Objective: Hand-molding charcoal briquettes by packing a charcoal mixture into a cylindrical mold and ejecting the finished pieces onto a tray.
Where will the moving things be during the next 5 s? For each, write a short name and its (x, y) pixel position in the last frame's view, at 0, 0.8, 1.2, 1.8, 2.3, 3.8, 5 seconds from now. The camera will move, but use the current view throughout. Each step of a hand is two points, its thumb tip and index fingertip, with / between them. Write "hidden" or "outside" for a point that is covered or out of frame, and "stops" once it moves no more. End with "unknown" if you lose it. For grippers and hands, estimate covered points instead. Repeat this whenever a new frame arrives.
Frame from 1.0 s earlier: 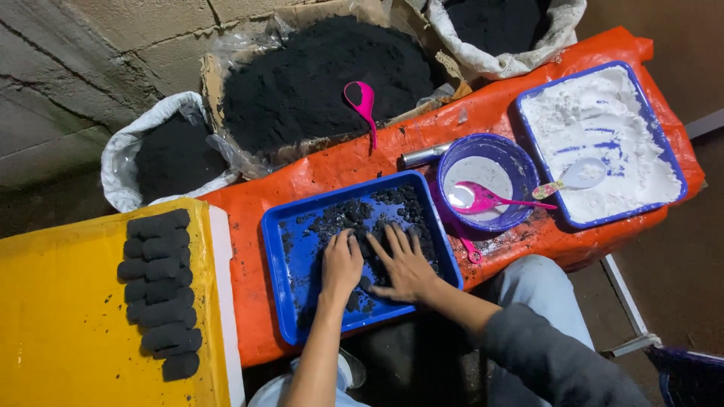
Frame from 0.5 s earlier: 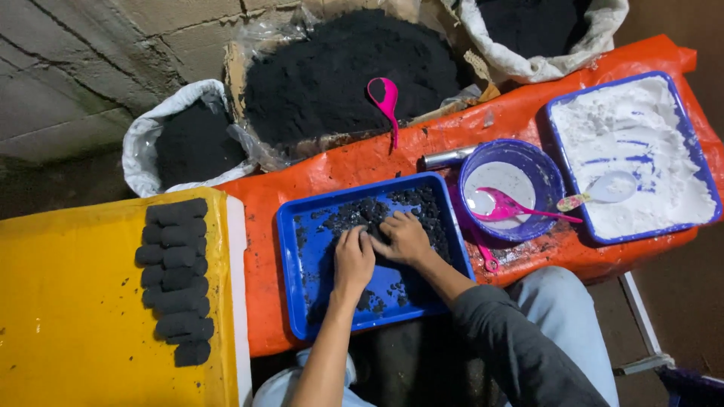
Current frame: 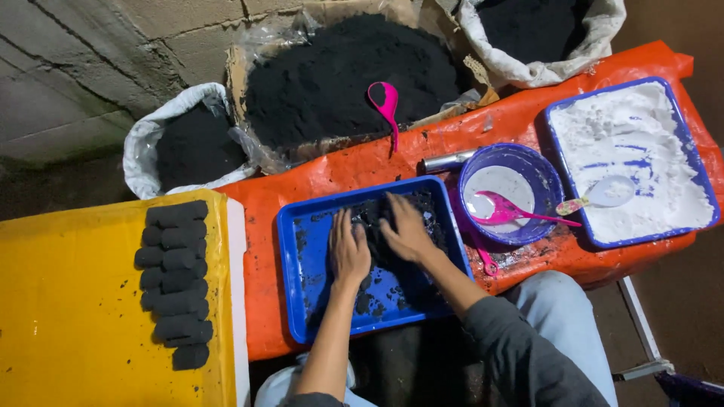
damp black charcoal mixture: (377, 234) (407, 254) (413, 248) (379, 266) (378, 252) (368, 258) (396, 245)
left hand: (358, 225)/(348, 209) (407, 247)/(389, 261) (397, 229)/(401, 226) (373, 242)/(372, 235) (366, 235)/(369, 223) (354, 241)/(347, 231) (387, 234)/(384, 230)
right hand: (381, 221)/(386, 191) (417, 235)/(413, 237) (414, 245)/(412, 234) (381, 281)/(382, 243) (380, 250)/(390, 241) (359, 269)/(364, 252) (393, 252)/(398, 238)

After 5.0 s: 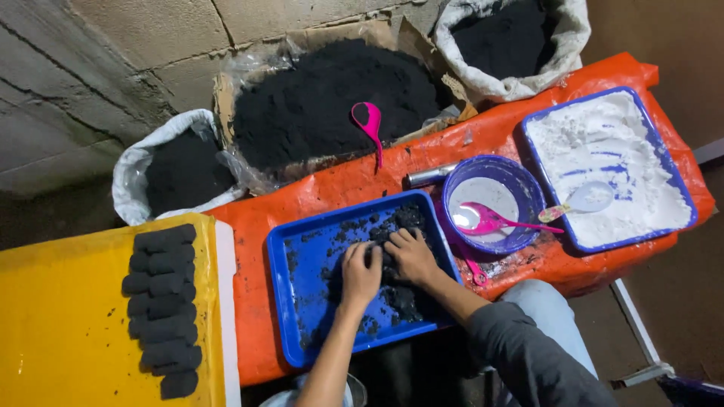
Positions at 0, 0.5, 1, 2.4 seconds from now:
damp black charcoal mixture: (387, 259) (378, 243) (393, 262) (387, 259)
left hand: (377, 248)/(374, 244) (369, 234)/(364, 220) (376, 247)/(377, 236) (377, 253)/(395, 258)
right hand: (385, 266)/(389, 251) (376, 239)/(375, 218) (391, 279)/(399, 248) (376, 269)/(372, 282)

